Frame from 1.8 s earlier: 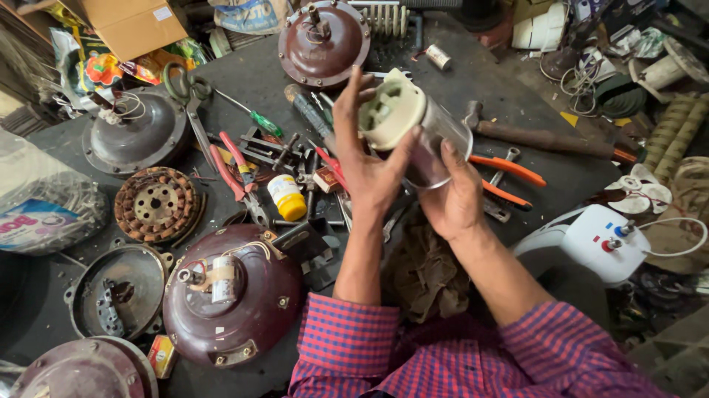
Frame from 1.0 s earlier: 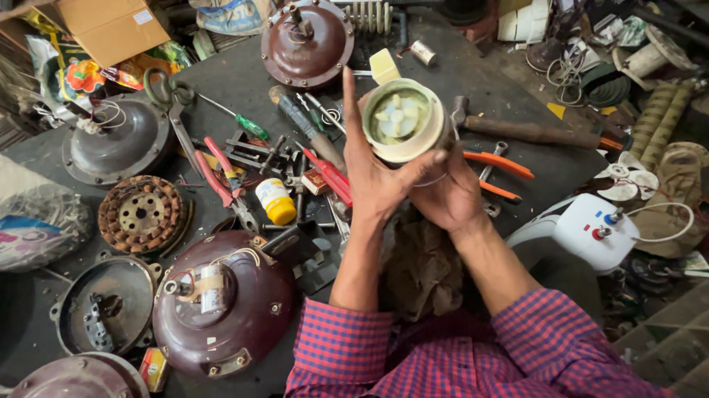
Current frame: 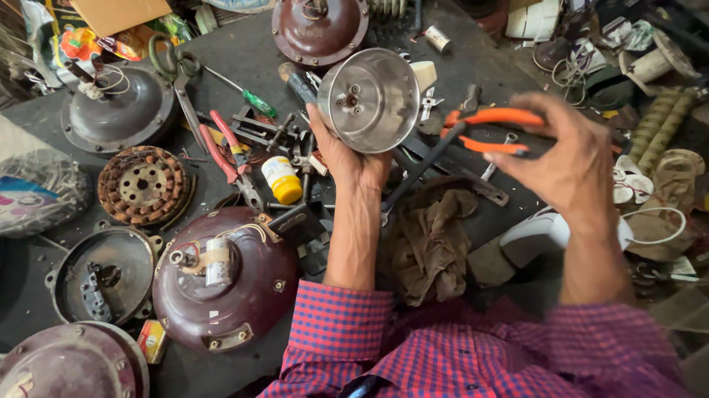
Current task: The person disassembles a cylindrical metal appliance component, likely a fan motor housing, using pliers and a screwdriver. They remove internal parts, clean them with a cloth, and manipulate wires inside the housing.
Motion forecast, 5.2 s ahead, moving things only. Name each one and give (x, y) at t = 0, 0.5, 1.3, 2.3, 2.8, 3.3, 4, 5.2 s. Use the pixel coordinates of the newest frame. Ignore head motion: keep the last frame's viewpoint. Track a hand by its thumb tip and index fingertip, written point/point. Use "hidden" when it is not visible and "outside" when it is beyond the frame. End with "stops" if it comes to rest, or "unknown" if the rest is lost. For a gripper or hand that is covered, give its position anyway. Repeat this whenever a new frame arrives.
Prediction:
steel mixer jar with cream plastic base: (369, 101) (364, 96) (359, 103) (360, 111) (372, 117) (377, 121) (382, 117) (391, 118)
orange-handled pliers: (474, 128) (446, 151) (562, 166) (592, 153) (445, 166) (448, 176) (463, 194) (543, 179)
left hand: (310, 108)/(341, 84) (299, 114)/(332, 87) (294, 119)/(327, 91) (300, 122)/(336, 91) (306, 116)/(341, 92) (312, 116)/(346, 94) (316, 113)/(351, 90) (322, 112)/(355, 91)
right hand: (491, 159)/(523, 102) (455, 129)/(440, 131) (636, 128)/(594, 127) (560, 160)/(605, 118) (406, 168)/(472, 129) (400, 171)/(464, 142) (415, 180)/(469, 154) (533, 182)/(591, 142)

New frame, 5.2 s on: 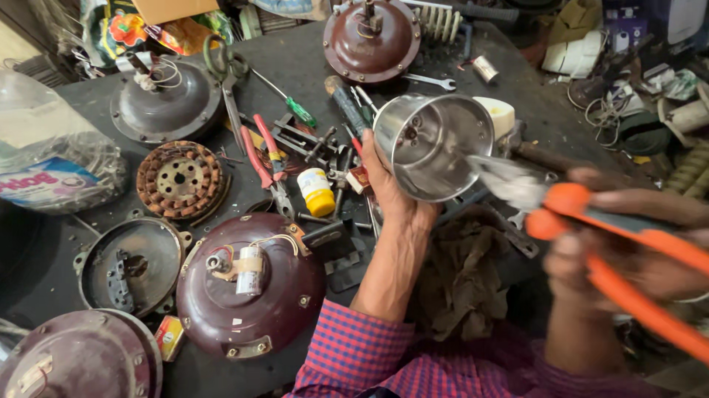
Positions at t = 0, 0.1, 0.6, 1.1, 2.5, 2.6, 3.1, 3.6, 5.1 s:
steel mixer jar with cream plastic base: (431, 145) (433, 140) (441, 121) (494, 166) (527, 200) (526, 200) (524, 221) (526, 247) (475, 217)
orange-handled pliers: (593, 227) (637, 219) (573, 195) (559, 205) (549, 222) (549, 222) (580, 201) (575, 183) (689, 217)
left hand: (364, 133)/(398, 115) (365, 134)/(400, 116) (377, 132)/(413, 110) (440, 149)/(478, 140) (547, 224)/(495, 128) (546, 224)/(493, 127) (545, 249)/(499, 120) (534, 290)/(513, 171) (432, 174)/(463, 159)
right hand: (581, 227)/(645, 193) (642, 225)/(668, 188) (631, 211)/(620, 178) (579, 224)/(605, 204) (580, 234)/(594, 199) (576, 242)/(595, 199) (584, 231)/(616, 193) (534, 190)/(581, 150) (664, 214)/outside

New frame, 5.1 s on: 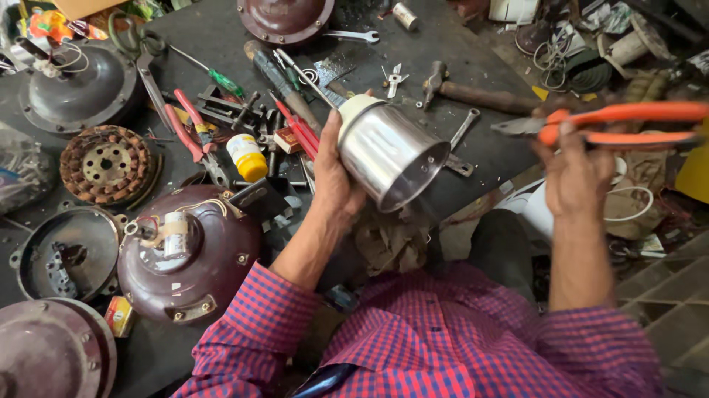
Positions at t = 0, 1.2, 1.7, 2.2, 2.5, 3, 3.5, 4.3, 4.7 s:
steel mixer jar with cream plastic base: (388, 153) (395, 142) (395, 150) (397, 159) (399, 158) (405, 161) (404, 185) (384, 189) (385, 195)
orange-handled pliers: (587, 127) (535, 248) (472, 231) (455, 199) (457, 195) (467, 201) (477, 225) (463, 272) (462, 273)
left hand: (335, 113)/(371, 96) (330, 120)/(363, 114) (335, 120)/(369, 117) (343, 122)/(377, 121) (345, 122)/(376, 120) (351, 123)/(382, 123) (371, 149)/(360, 129) (344, 156)/(346, 135) (347, 160)/(349, 138)
right hand: (566, 127)/(611, 99) (575, 307)/(528, 280) (530, 293)/(488, 252) (513, 223)/(468, 203) (515, 207)/(472, 204) (519, 230)/(477, 211) (517, 268)/(490, 234) (519, 292)/(441, 266) (509, 289)/(443, 269)

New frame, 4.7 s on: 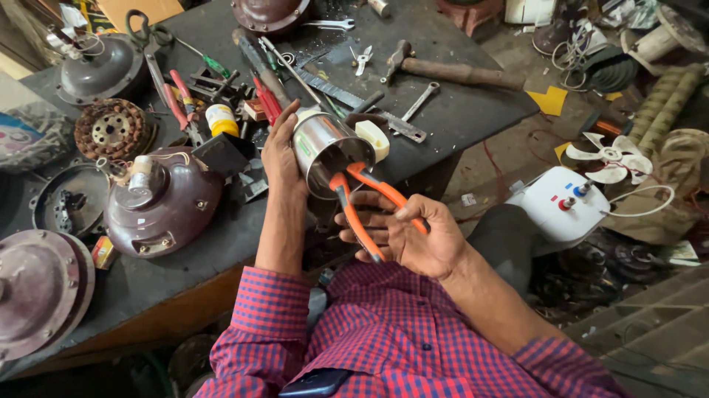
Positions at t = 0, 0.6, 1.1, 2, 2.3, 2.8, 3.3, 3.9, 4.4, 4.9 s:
steel mixer jar with cream plastic base: (330, 151) (329, 155) (330, 153) (332, 151) (333, 157) (335, 150) (335, 153) (347, 132) (333, 132) (341, 140)
orange-handled pliers: (363, 199) (360, 209) (364, 204) (355, 208) (358, 214) (360, 210) (358, 212) (359, 201) (371, 180) (373, 195)
left hand: (291, 117)/(296, 100) (292, 117)/(288, 98) (294, 115)/(291, 97) (294, 114)/(292, 96) (297, 116)/(289, 98) (292, 116)/(288, 100) (294, 117)/(285, 100) (299, 110)/(293, 95) (295, 101)/(290, 83) (299, 110)/(292, 93)
right hand: (403, 212)/(353, 199) (399, 220)/(371, 212) (408, 212)/(351, 197) (395, 219)/(357, 201) (382, 239)/(355, 217) (405, 222)/(345, 198) (400, 222)/(358, 204) (403, 219)/(360, 202) (385, 176)/(364, 178) (404, 212)/(372, 197)

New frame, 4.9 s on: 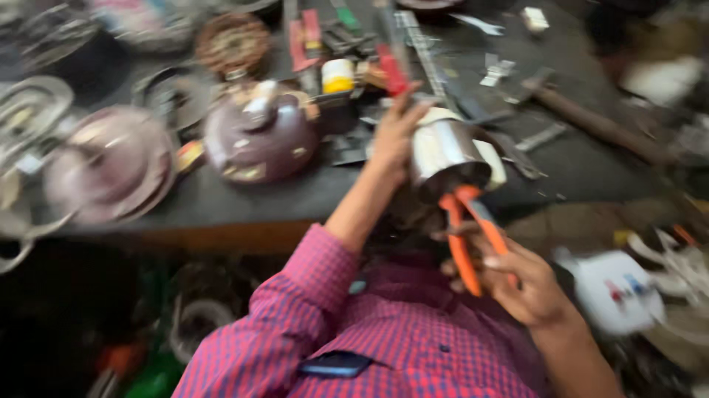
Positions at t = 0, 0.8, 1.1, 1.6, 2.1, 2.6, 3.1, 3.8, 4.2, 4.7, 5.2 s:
orange-handled pliers: (469, 226) (467, 241) (468, 244) (463, 251) (455, 247) (451, 252) (452, 254) (455, 253) (454, 254) (457, 252) (461, 256)
red-handled screwdriver: (391, 70) (398, 84) stops
right hand: (498, 259)/(463, 227) (504, 275)/(450, 226) (507, 273)/(453, 230) (496, 285)/(449, 235) (497, 277)/(453, 237) (487, 288)/(439, 236) (489, 290)/(453, 254) (494, 288)/(443, 236) (489, 288)/(445, 240) (502, 288)/(445, 228) (497, 288)/(455, 242)

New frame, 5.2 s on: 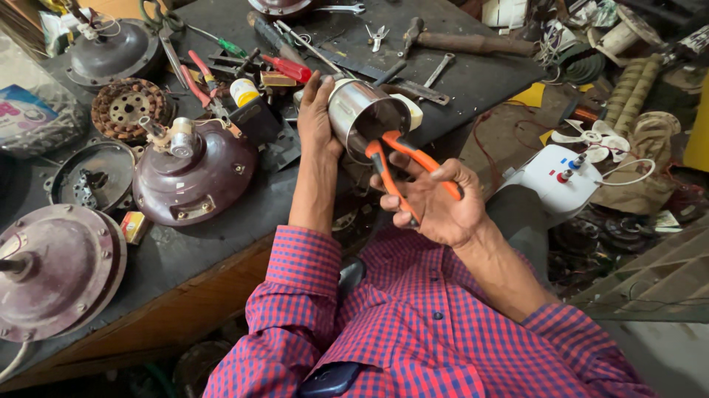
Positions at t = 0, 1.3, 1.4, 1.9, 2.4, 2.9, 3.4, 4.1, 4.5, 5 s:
right hand: (439, 173)/(390, 158) (422, 188)/(390, 174) (415, 193)/(388, 180) (436, 171)/(385, 165) (434, 180)/(390, 169) (431, 182)/(375, 158) (429, 186)/(376, 165) (436, 175)/(377, 160) (426, 192)/(390, 177) (438, 179)/(376, 158)

